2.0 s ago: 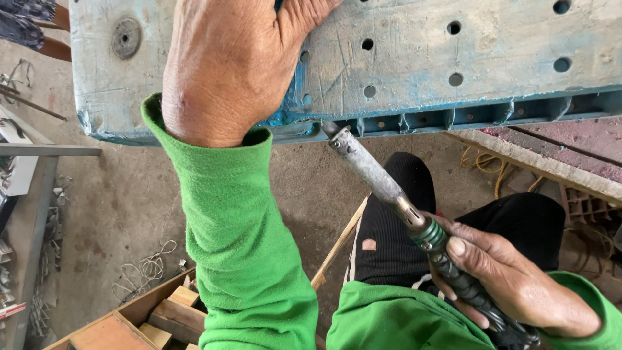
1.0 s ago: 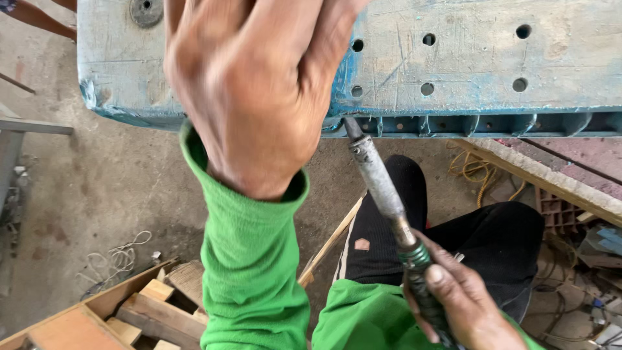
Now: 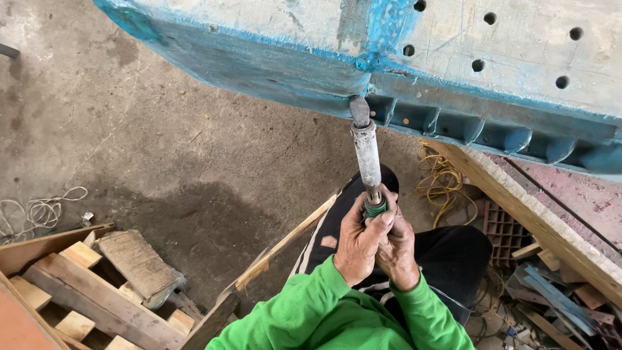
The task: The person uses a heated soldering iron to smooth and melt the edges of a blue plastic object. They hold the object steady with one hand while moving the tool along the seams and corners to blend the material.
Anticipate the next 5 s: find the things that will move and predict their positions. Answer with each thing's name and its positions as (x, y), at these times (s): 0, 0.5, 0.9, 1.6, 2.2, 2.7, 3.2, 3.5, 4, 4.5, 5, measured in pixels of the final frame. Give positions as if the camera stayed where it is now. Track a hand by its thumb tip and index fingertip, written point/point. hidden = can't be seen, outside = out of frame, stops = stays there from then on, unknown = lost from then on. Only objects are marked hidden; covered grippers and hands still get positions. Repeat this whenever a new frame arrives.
soldering iron with green handle: (374, 192) (377, 193) (381, 200) (405, 194) (412, 175) (416, 194) (415, 187) (394, 211) (411, 205) (408, 196) (409, 197)
left hand: (389, 215)/(393, 199) (402, 214)/(398, 205) (417, 222)/(406, 207) (453, 221)/(433, 209) (460, 201)/(441, 196) (472, 224)/(448, 209) (470, 216)/(444, 206) (437, 244)/(420, 227) (414, 227)/(429, 208) (408, 217)/(430, 197) (404, 217)/(433, 197)
right hand: (373, 226)/(377, 198) (375, 225)/(377, 197) (394, 234)/(381, 207) (440, 234)/(406, 202) (449, 215)/(414, 183) (460, 236)/(419, 201) (454, 229)/(415, 195) (430, 254)/(397, 216) (415, 244)/(430, 200) (412, 235)/(428, 189) (413, 238)/(431, 191)

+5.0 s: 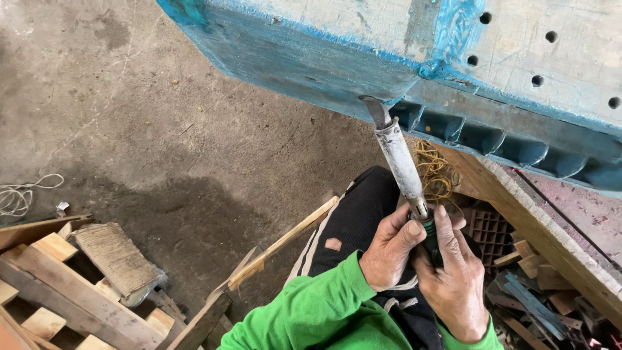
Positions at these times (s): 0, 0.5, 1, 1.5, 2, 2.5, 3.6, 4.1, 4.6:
soldering iron with green handle: (419, 207) (427, 210) (451, 208) (469, 203) (469, 203) (443, 222) (434, 208) stops
left hand: (417, 226)/(442, 208) (425, 229)/(451, 219) (451, 228)/(475, 216) (473, 223)/(490, 213) (474, 223)/(493, 211) (445, 243)/(464, 226) (429, 227)/(452, 222) (428, 227)/(452, 217) (429, 228)/(449, 216)
right hand: (418, 247)/(442, 203) (425, 251)/(450, 211) (453, 247)/(475, 205) (476, 243)/(491, 195) (479, 243)/(494, 199) (442, 259)/(466, 223) (427, 242)/(456, 210) (425, 243)/(454, 209) (426, 238)/(451, 207)

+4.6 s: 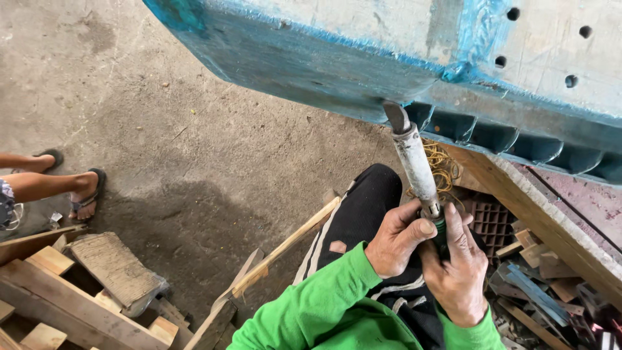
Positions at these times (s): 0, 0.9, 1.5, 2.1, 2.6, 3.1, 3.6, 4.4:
soldering iron with green handle: (431, 207) (439, 198) (426, 215) (430, 213) (436, 212) (497, 278) (568, 328) outside
left hand: (431, 224)/(450, 211) (447, 215)/(454, 207) (434, 233)/(447, 215) (431, 231)/(450, 216) (440, 229)/(450, 220) (511, 294)/(506, 268) outside outside
right hand: (428, 234)/(452, 201) (442, 225)/(457, 188) (427, 246)/(445, 212) (425, 242)/(450, 209) (430, 240)/(454, 208) (460, 300)/(490, 272) (539, 348)/(565, 320) outside

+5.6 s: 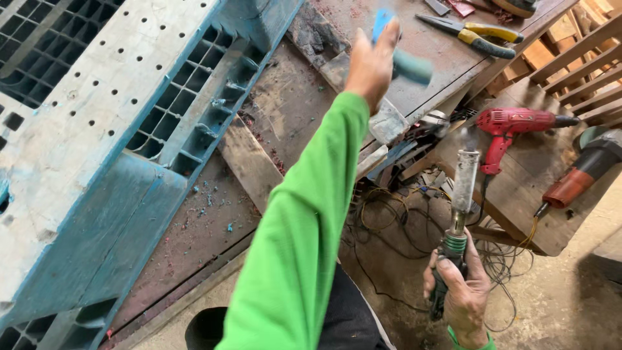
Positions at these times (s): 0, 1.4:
left hand: (396, 32)/(369, 36) (373, 147)/(359, 155)

